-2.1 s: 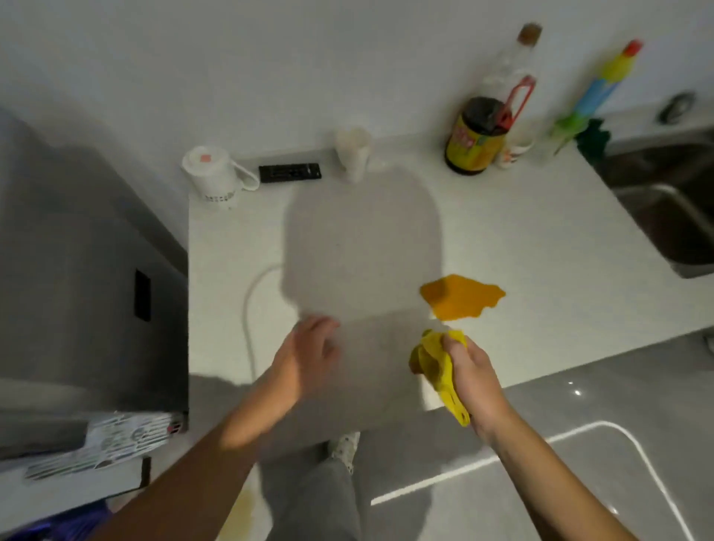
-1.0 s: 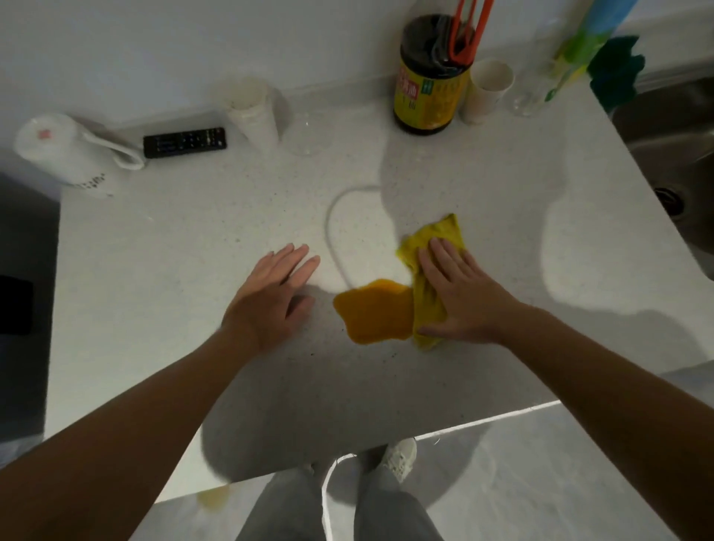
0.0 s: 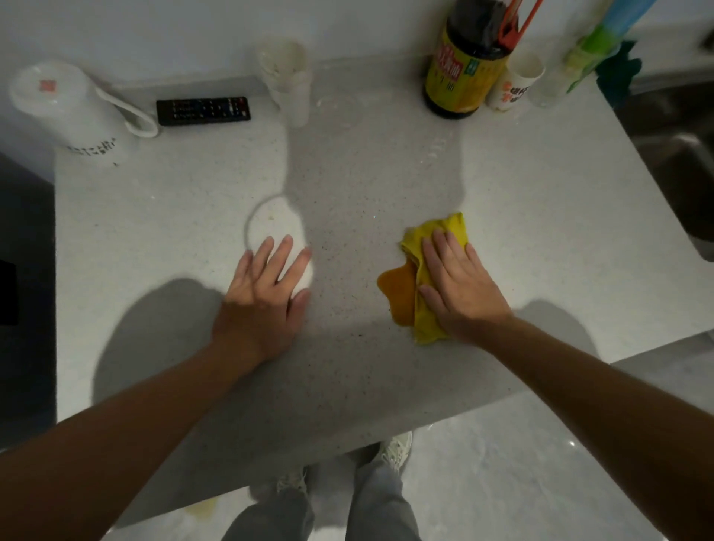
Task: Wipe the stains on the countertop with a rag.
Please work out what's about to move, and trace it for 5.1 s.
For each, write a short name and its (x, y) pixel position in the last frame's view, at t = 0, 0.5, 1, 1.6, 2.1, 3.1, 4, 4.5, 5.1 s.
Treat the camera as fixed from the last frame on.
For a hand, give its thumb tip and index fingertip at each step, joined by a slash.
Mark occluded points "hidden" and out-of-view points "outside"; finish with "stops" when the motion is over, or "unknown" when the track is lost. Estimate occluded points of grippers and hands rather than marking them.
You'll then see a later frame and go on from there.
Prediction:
yellow rag: (431, 271) (418, 266) (396, 264) (397, 211) (382, 285) (349, 240) (295, 193) (300, 327) (260, 298)
left hand: (302, 286)/(301, 247) (300, 287)/(299, 247) (300, 285)/(300, 250) (284, 295)/(276, 259) (281, 296)/(274, 258) (271, 292)/(269, 260) (207, 318)/(190, 275) (198, 318)/(187, 278) (192, 324)/(188, 287)
right hand: (423, 285)/(432, 241) (397, 272)/(435, 252) (391, 280)/(394, 236) (381, 218)/(400, 184) (377, 304)/(376, 260) (347, 260)/(340, 219) (281, 204)/(291, 167) (273, 349)/(301, 304) (251, 322)/(255, 273)

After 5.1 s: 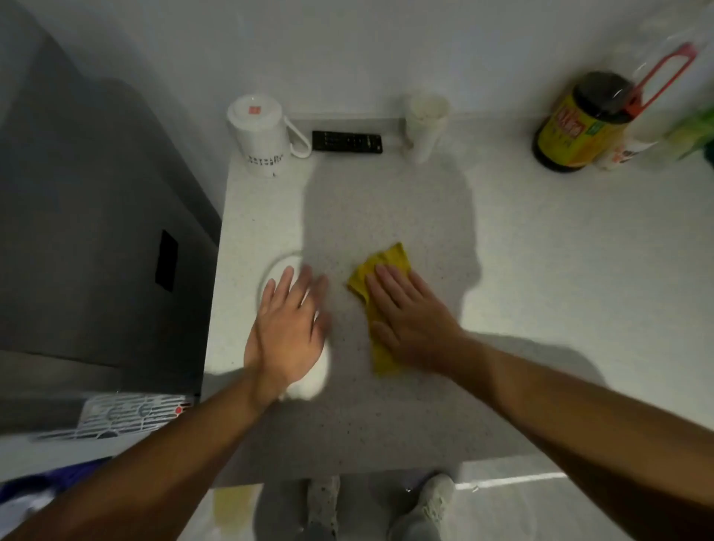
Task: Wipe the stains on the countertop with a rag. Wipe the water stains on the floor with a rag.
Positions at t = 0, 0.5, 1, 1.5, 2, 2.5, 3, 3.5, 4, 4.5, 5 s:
yellow rag: (382, 301) (423, 243) (407, 379) (602, 265) (453, 353) (368, 215) (371, 433) outside outside outside (260, 511)
left hand: (324, 312)/(319, 281) (284, 325)/(273, 287) (317, 332)/(311, 300) (397, 327)/(396, 295) (353, 327)/(348, 297) (257, 338)/(258, 308) (243, 423)/(251, 395) outside outside outside (193, 529)/(192, 491)
right hand: (373, 321)/(377, 278) (409, 254)/(425, 220) (387, 397)/(405, 344) (580, 267)/(611, 251) (439, 375)/(447, 329) (352, 224)/(368, 194) (370, 441)/(389, 420) outside outside outside (266, 522)/(267, 505)

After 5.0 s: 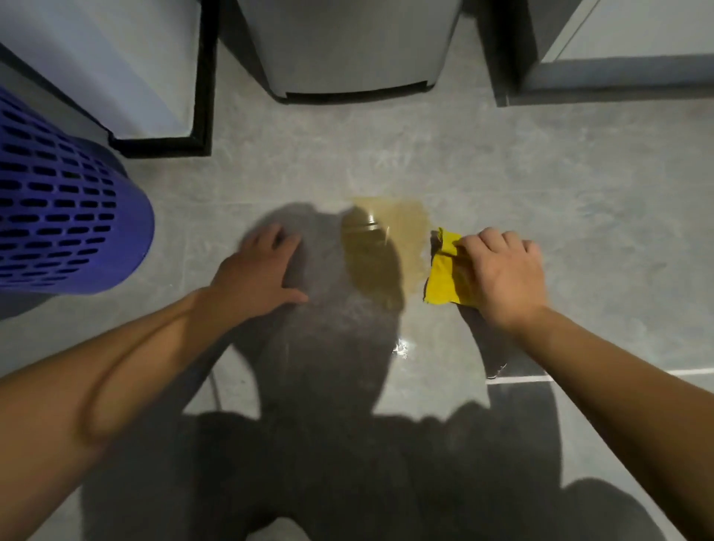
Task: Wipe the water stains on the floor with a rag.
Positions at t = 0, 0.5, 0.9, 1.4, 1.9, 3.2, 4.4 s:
yellow rag: (452, 271) (443, 288) (421, 208) (399, 283) (386, 280) (336, 248) (371, 198)
left hand: (307, 299)/(295, 233) (306, 296)/(295, 235) (306, 297)/(296, 235) (303, 297)/(292, 237) (375, 313)/(367, 296) (361, 277)/(342, 232) (386, 239)/(376, 201)
right hand: (469, 291)/(470, 257) (427, 303)/(454, 243) (404, 224)/(413, 183) (371, 294)/(403, 261) (440, 281)/(473, 237) (443, 322)/(494, 238) (486, 328)/(539, 244)

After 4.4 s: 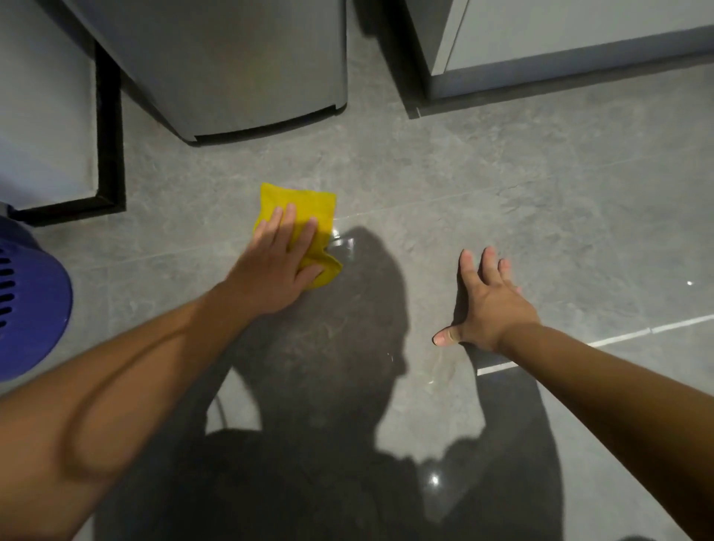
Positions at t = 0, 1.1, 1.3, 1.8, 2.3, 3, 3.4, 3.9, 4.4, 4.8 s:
yellow rag: (299, 229) (225, 246) (353, 238) (397, 435) (291, 227) (401, 416) (203, 435) hidden hidden hidden
left hand: (319, 268)/(306, 230) (252, 273)/(232, 232) (359, 282)/(364, 233) (371, 497)/(402, 438) (321, 261)/(302, 214) (377, 474)/(399, 434) (227, 393)/(219, 421) unknown
right hand: (432, 340)/(469, 248) (488, 320)/(479, 278) (553, 329)/(554, 294) (512, 359)/(513, 349) (531, 353)/(543, 354) (467, 371)/(471, 371) (457, 447)/(459, 461) unknown

